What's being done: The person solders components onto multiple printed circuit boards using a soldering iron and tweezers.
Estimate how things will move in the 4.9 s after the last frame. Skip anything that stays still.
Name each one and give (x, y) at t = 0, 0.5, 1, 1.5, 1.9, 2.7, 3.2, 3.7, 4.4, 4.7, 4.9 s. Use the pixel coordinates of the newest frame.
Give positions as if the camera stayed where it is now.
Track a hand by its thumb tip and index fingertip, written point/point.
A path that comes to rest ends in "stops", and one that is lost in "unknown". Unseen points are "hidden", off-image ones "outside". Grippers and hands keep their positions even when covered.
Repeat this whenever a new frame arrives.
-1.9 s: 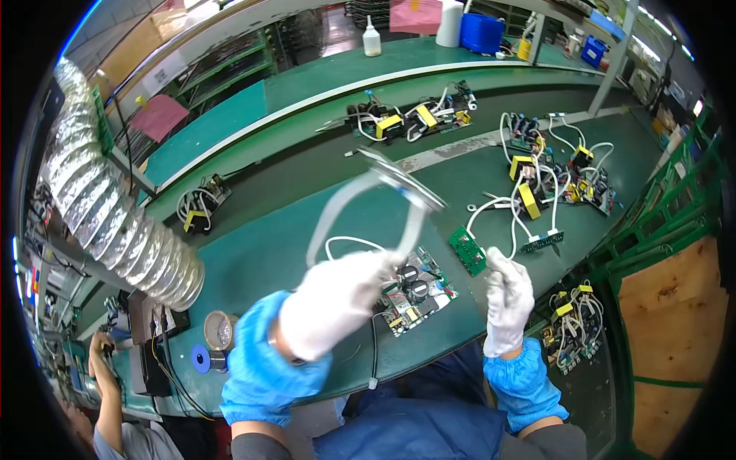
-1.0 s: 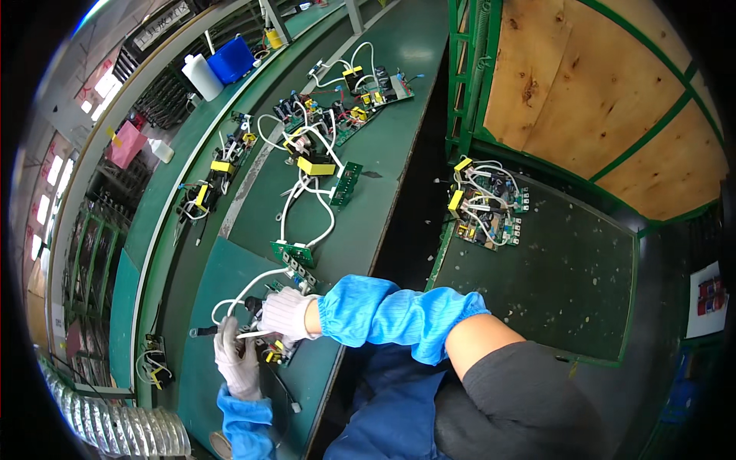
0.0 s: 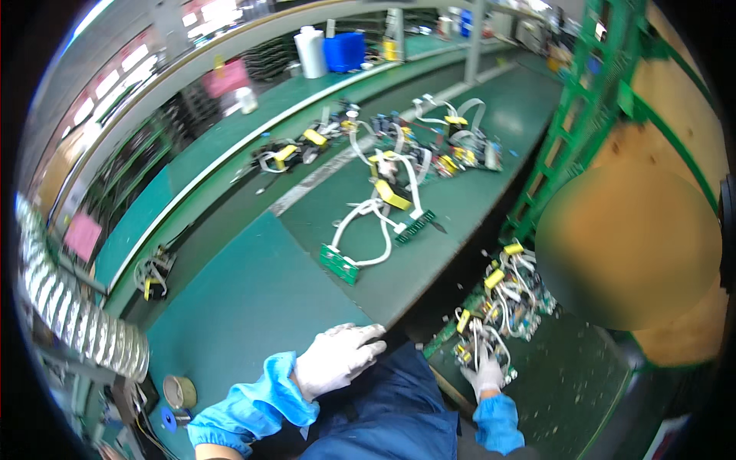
circuit board assembly with yellow transformer and white wires: (483, 345) hidden hidden hidden hidden hidden hidden (425, 359) stops
circuit board assembly with yellow transformer and white wires: (279, 156) (279, 156) (292, 149) (206, 182) (159, 309) (162, 356) stops
circuit board assembly with yellow transformer and white wires: (325, 130) (325, 130) (347, 129) (318, 133) (336, 175) (333, 176) (333, 176) (333, 176) (341, 174) (329, 150) (304, 120)
circuit board assembly with yellow transformer and white wires: (153, 276) (153, 276) (153, 276) (153, 276) (153, 276) (174, 251) (122, 260) (172, 318) stops
left hand: (374, 361)/(383, 344) (258, 198)/(236, 177) (311, 164)/(304, 148) (201, 174)/(190, 152) (144, 307)/(129, 291) (213, 364)/(198, 348) (227, 391)/(208, 373) (260, 411)/(241, 393) (296, 374)/(278, 354) (279, 379)/(265, 361) (264, 369)/(248, 347)
right hand: (463, 369)/(480, 344) (352, 137)/(341, 115) (347, 130)/(342, 123) (322, 122)/(324, 120) (347, 173)/(333, 166) (170, 242)/(179, 235) (99, 222)/(104, 232) (161, 349)/(139, 328) (324, 169)/(338, 161) (310, 119)/(305, 122) (283, 74)/(272, 81)

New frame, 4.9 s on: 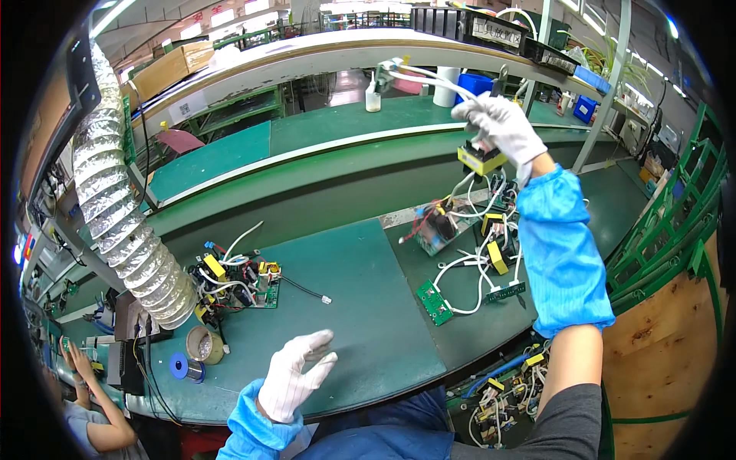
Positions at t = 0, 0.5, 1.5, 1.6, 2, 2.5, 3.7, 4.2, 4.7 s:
circuit board assembly with yellow transformer and white wires: (474, 167) (361, 303) (303, 373) (306, 360) (321, 340) (317, 341) (309, 344) (309, 344) (288, 343)
left hand: (335, 363)/(328, 338) (304, 390)/(215, 295) (174, 387)/(198, 371) (177, 381)/(194, 365) (229, 377)/(233, 363) (264, 380)/(244, 355) (252, 384)/(239, 368) (249, 382)/(236, 365) (180, 406)/(175, 384)
right hand: (469, 115)/(456, 114) (309, 275)/(299, 282) (415, 338)/(403, 302) (418, 330)/(409, 294) (428, 310)/(420, 275) (427, 309)/(418, 273) (418, 317)/(398, 318) (416, 346)/(409, 336) (390, 332)/(383, 304)

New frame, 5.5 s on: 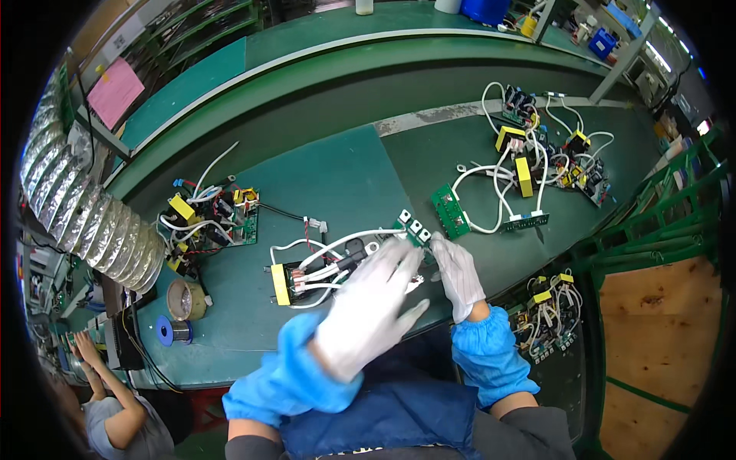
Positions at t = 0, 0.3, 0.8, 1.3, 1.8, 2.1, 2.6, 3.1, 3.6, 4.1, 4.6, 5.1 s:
circuit board assembly with yellow transformer and white wires: (339, 270) (339, 278) (363, 282) (568, 349) (567, 346) (568, 341) hidden hidden hidden hidden hidden hidden
circuit board assembly with yellow transformer and white wires: (524, 172) (524, 172) (524, 172) (524, 172) (524, 172) (524, 172) (524, 173) (525, 31) (400, 96) (276, 288) (294, 285) (284, 291)
left hand: (410, 305)/(412, 255) (303, 308)/(291, 261) (323, 307)/(310, 258) (436, 346)/(446, 293) (437, 336)/(443, 298) (452, 336)/(451, 301) (375, 344)/(369, 309) (311, 319)/(299, 287) (326, 333)/(308, 287) (194, 362)/(196, 327) (192, 352)/(204, 322) (162, 334)/(183, 309)
right hand: (436, 245)/(430, 237) (405, 272)/(406, 239) (377, 281)/(373, 266) (570, 367)/(583, 367) (562, 352)/(576, 348) (561, 359)/(576, 347) (528, 163)/(533, 171) outside outside (261, 336)/(251, 327) (413, 234)/(406, 191) (406, 252)/(394, 228)

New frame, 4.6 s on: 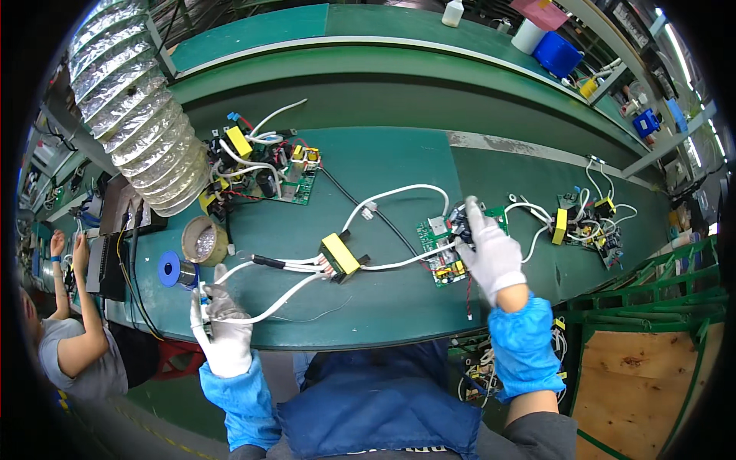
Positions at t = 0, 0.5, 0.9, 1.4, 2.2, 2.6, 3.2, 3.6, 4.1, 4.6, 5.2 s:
circuit board assembly with yellow transformer and white wires: (340, 256) (326, 260) (322, 262) (317, 264) (325, 274) (327, 279) (322, 275) (312, 272) (298, 263) (327, 219) (317, 272)
left hand: (198, 296)/(220, 268) (168, 267)/(201, 247) (177, 280)/(206, 262) (176, 280)/(206, 262) (185, 294)/(209, 275) (190, 297)/(215, 281) (187, 310)/(212, 302) (184, 299)/(172, 280) (426, 247)/(420, 241) (356, 186)/(364, 187) (406, 275)/(414, 240)
right hand: (464, 242)/(472, 202) (454, 256)/(453, 231) (451, 258)/(438, 241) (439, 252)/(442, 243) (461, 286)/(461, 274) (466, 282)/(466, 229) (452, 239)/(433, 200) (494, 260)/(497, 253) (519, 230)/(537, 207) (593, 258)/(591, 239) (532, 217)/(543, 214)

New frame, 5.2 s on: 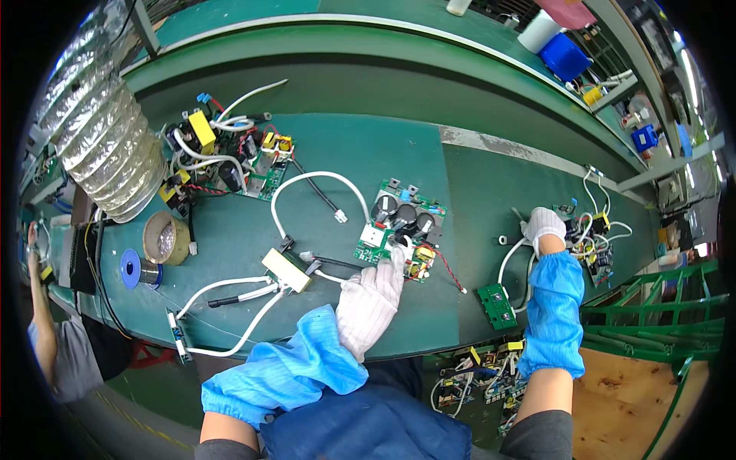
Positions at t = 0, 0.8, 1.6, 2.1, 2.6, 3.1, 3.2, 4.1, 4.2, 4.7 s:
circuit board assembly with yellow transformer and white wires: (287, 270) (308, 279) (309, 282) (300, 271) (298, 268) (293, 265) (294, 263) (290, 266) (280, 285) hidden
circuit board assembly with yellow transformer and white wires: (538, 236) (555, 245) stops
metal tweezers: (520, 216) (415, 266) (407, 262) (402, 262) (403, 261) (404, 262) (403, 261) (515, 216) stops
left hand: (381, 287)/(392, 249) (382, 295)/(388, 265) (388, 287)/(391, 265) (384, 283)/(385, 264) (374, 284)/(389, 261) (375, 285)/(386, 259) (376, 285)/(386, 260) (230, 316)/(231, 303) (209, 304)/(215, 288) unknown
right hand: (523, 226)/(535, 224) (432, 275)/(432, 266) (419, 277)/(422, 268) (411, 277)/(415, 265) (419, 274)/(418, 264) (416, 275)/(415, 263) (418, 275)/(416, 262) (405, 237)/(400, 209) (413, 243)/(423, 224) unknown

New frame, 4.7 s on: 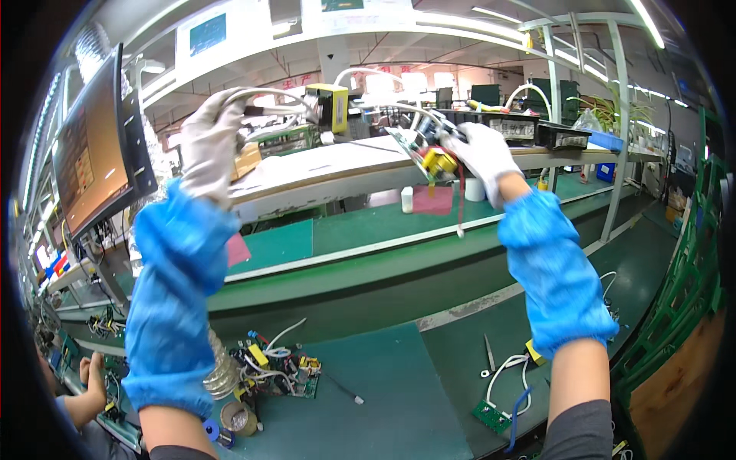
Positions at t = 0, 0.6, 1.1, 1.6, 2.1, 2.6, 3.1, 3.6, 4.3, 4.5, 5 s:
circuit board assembly with yellow transformer and white wires: (330, 108) (349, 139) (368, 149) (368, 149) hidden hidden hidden hidden hidden hidden hidden
circuit board assembly with yellow transformer and white wires: (536, 351) (532, 355) (529, 357) (522, 338) (507, 334) (511, 350) (502, 353) (377, 417) (357, 432) (368, 424) (375, 418)
left hand: (240, 105)/(246, 97) (296, 148)/(290, 130) (368, 344)/(382, 323) (489, 412)/(498, 391) outside (500, 407)/(498, 403) (418, 349)/(425, 342) (281, 416)/(288, 410) (282, 458)/(277, 456) (284, 441)/(278, 439) outside
right hand: (440, 145)/(454, 144) (446, 172)/(454, 158) (561, 327)/(570, 335) (558, 292)/(556, 291) (552, 292)/(546, 288) (552, 325)/(545, 320) (541, 332)/(535, 326) (462, 404)/(453, 397) (467, 401)/(463, 386) (479, 392)/(485, 374) (485, 400)/(493, 369)

